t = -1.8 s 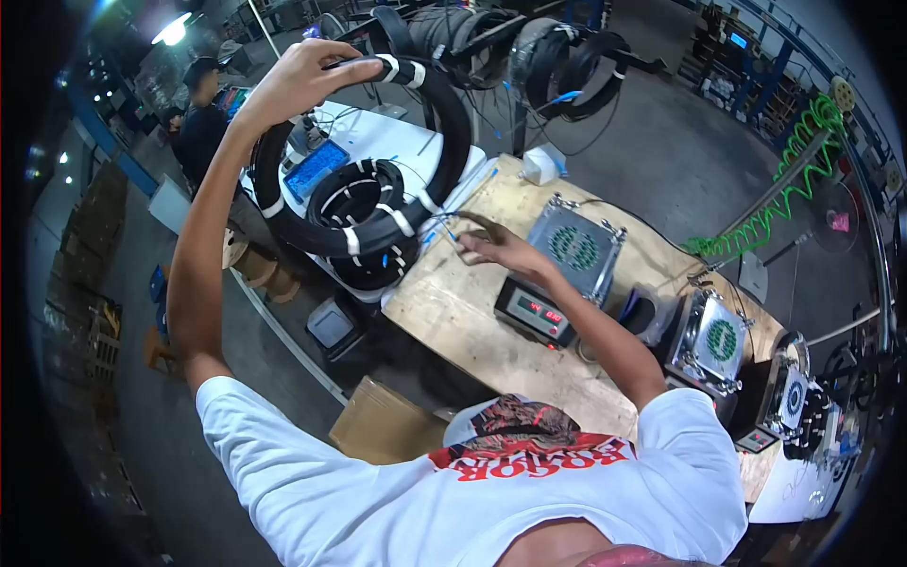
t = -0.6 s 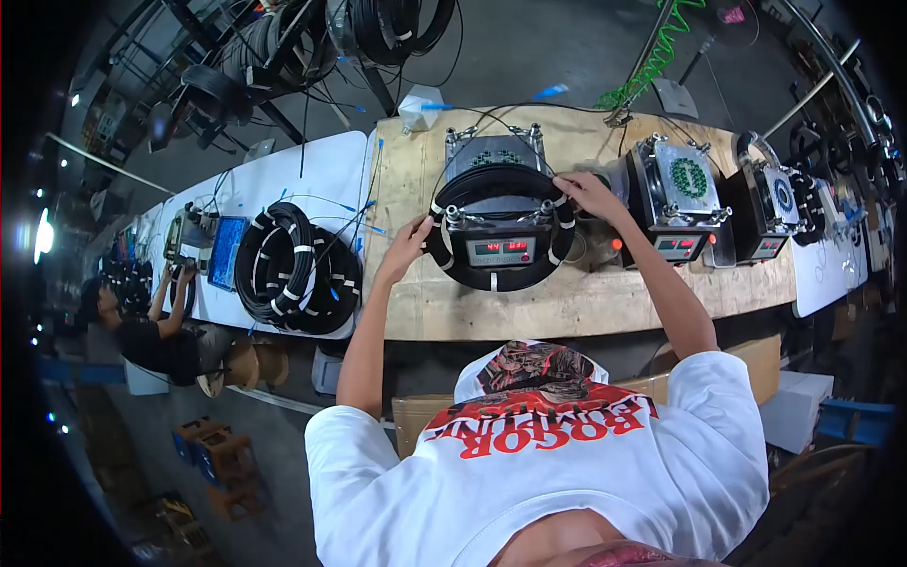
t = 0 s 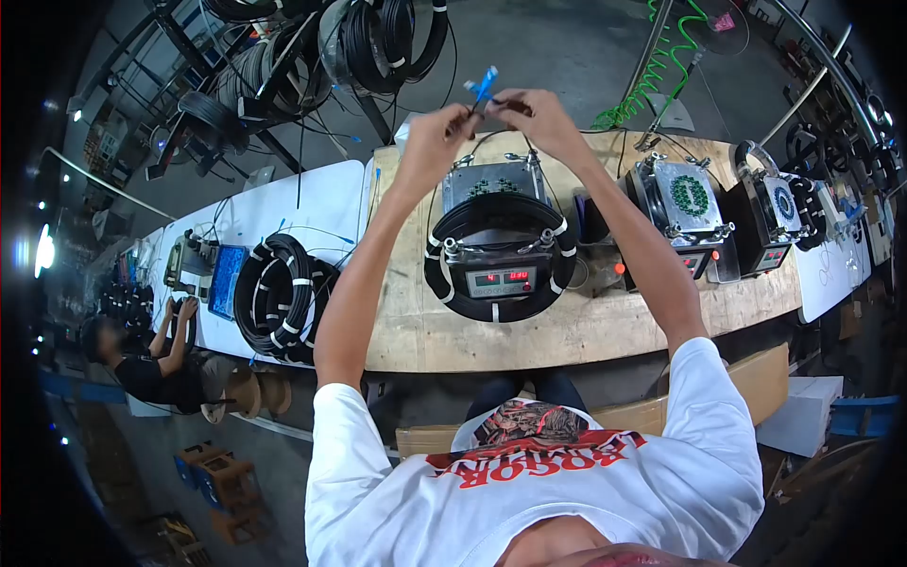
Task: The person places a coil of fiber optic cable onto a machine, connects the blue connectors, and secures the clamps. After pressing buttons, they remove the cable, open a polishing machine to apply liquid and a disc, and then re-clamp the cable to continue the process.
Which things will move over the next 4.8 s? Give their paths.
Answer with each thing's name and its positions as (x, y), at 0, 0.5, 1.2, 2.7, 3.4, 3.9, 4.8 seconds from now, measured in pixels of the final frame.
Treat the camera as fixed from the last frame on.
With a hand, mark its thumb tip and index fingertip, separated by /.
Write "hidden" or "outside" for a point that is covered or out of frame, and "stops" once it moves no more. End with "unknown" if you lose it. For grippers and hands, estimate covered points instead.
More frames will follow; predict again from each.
coil of black fiber cable with blue connectors: (500, 257) (508, 293) (499, 348) (517, 329) (515, 324) (540, 301) (540, 301)
left hand: (477, 123)/(475, 119) (512, 207)/(512, 170) (517, 314)/(528, 297) (542, 315)/(545, 307) (544, 317)/(546, 309) (525, 323)/(526, 314) (523, 321)/(525, 314)
right hand: (495, 114)/(491, 106) (517, 195)/(507, 191) (538, 322)/(540, 308) (584, 325)/(578, 316) (571, 321)/(568, 313) (731, 276)/(730, 274) (730, 255)/(731, 243)

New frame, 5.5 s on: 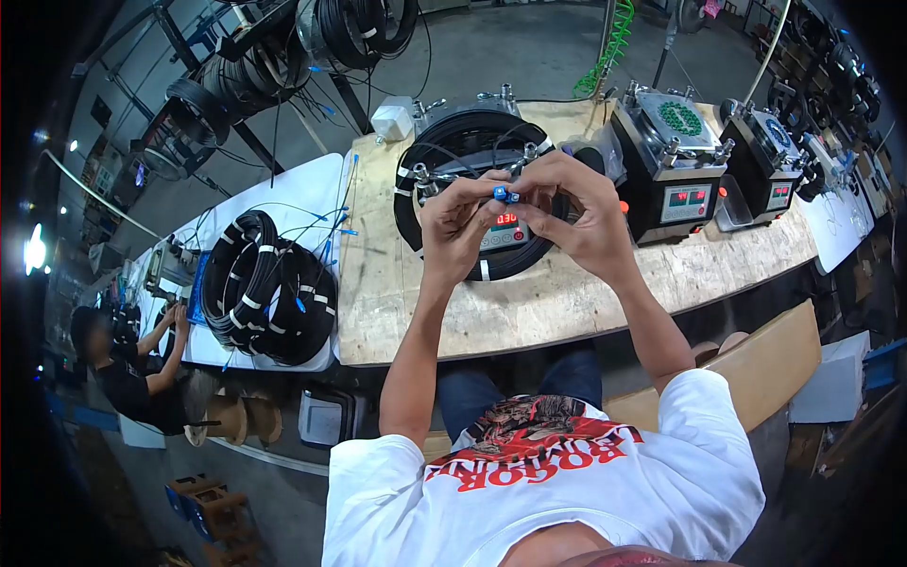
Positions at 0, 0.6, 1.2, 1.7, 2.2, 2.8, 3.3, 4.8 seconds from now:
left hand: (500, 206)/(501, 190) (509, 209)/(510, 187) (447, 84)/(449, 66) outside (445, 15)/outside (393, 86)/(393, 83) (438, 99)/(438, 101) (445, 102)/(450, 102)
right hand: (519, 215)/(516, 187) (526, 221)/(523, 193) (515, 105)/(522, 81) outside outside (528, 63)/(525, 59) (500, 77)/(501, 81) (467, 107)/(487, 103)

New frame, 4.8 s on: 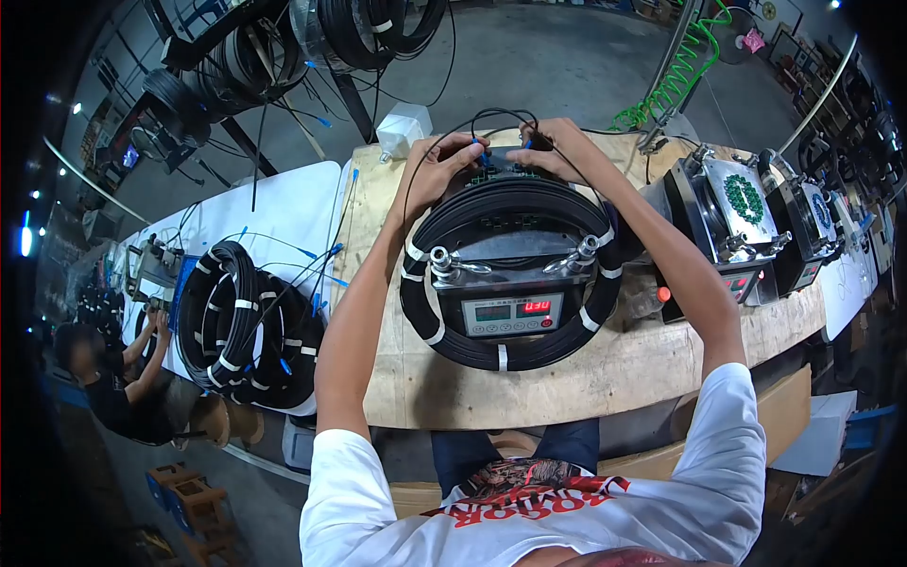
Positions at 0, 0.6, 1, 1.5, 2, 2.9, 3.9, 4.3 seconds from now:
left hand: (480, 149)/(485, 145) (480, 151)/(481, 147) (487, 156)/(481, 152) (498, 159)/(484, 155) (501, 165)/(482, 161) (513, 171)/(519, 148) (511, 165)/(518, 157) (511, 171)/(519, 158)
right hand: (509, 158)/(535, 153) (502, 164)/(525, 148) (505, 173)/(524, 156) (516, 172)/(525, 164) (517, 171)/(521, 158) (543, 123)/(533, 118) (560, 120)/(555, 109) (564, 119)/(558, 108)

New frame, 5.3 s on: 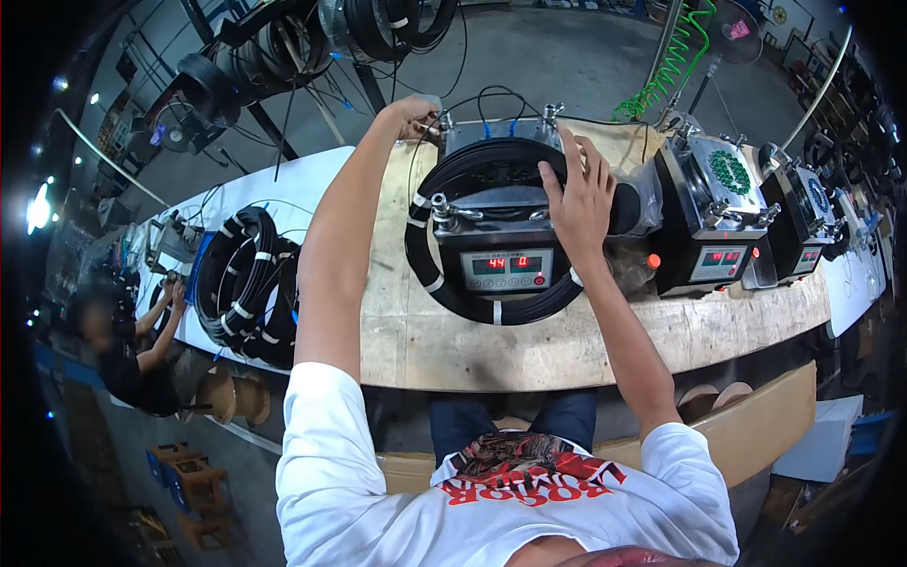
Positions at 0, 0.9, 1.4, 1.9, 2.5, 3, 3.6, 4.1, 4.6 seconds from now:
left hand: (441, 106)/(441, 117) (428, 106)/(433, 110) (406, 123)/(405, 113) (463, 232)/(443, 225) (422, 228)/(411, 224) (422, 228)/(418, 225) (426, 219)/(407, 191) stops
right hand: (543, 167)/(564, 130) (542, 167)/(564, 134) (543, 169)/(564, 136) (556, 184)/(572, 154) (557, 188)/(575, 158) (531, 209)/(570, 164) (579, 225)/(600, 182) (591, 224)/(599, 203) (596, 209)/(604, 198)

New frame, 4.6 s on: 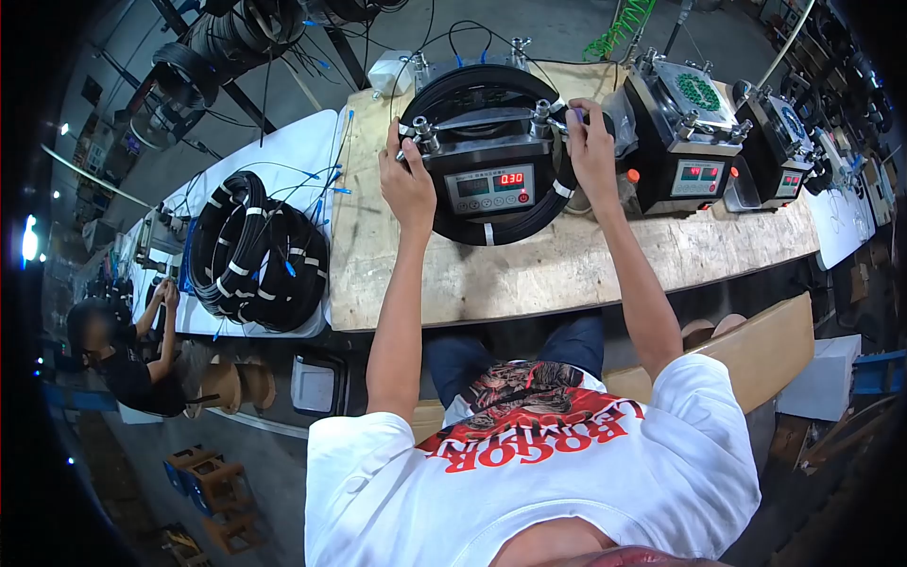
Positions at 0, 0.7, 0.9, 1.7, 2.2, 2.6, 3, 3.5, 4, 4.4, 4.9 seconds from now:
left hand: (408, 141)/(396, 121) (408, 141)/(397, 122) (409, 141)/(396, 124) (409, 141)/(395, 124) (417, 147)/(395, 128) (409, 157)/(394, 142) (411, 147)/(395, 124) (420, 160)/(394, 133) (406, 148)/(402, 151) (379, 71)/(391, 77) (400, 51)/(416, 60)
right hand: (568, 118)/(575, 109) (558, 126)/(563, 125) (555, 135)/(570, 116) (518, 199)/(517, 149) (585, 136)/(587, 124) (577, 111)/(568, 125) (581, 128)/(565, 134) (590, 125)/(590, 119) (559, 125)/(565, 126) (561, 51)/(555, 54) (528, 35)/(520, 42)

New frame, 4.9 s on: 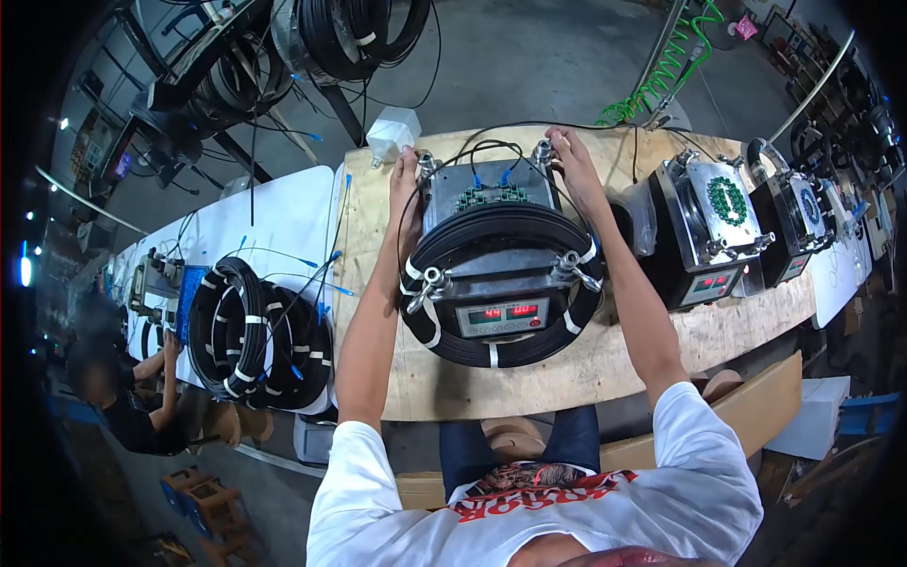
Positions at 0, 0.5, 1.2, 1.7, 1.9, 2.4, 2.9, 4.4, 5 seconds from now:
metal corner clamp: (544, 152) (545, 152) (549, 168) (547, 174) stops
metal corner clamp: (425, 163) (425, 175) (424, 179) (429, 188) stops
left hand: (405, 147)/(424, 154) (388, 175)/(394, 168) (429, 180)/(412, 147) (432, 183)/(440, 145) (433, 184)/(438, 142) (424, 187)/(425, 144) (430, 188)/(424, 144) (438, 189)/(432, 150) (433, 183)/(425, 153)
right hand: (556, 133)/(546, 138) (559, 138)/(554, 124) (532, 173)/(546, 137) (523, 171)/(536, 141) (521, 174)/(538, 141) (530, 164)/(542, 138) (563, 148)/(550, 132) (574, 148)/(556, 131) (581, 147)/(564, 131)

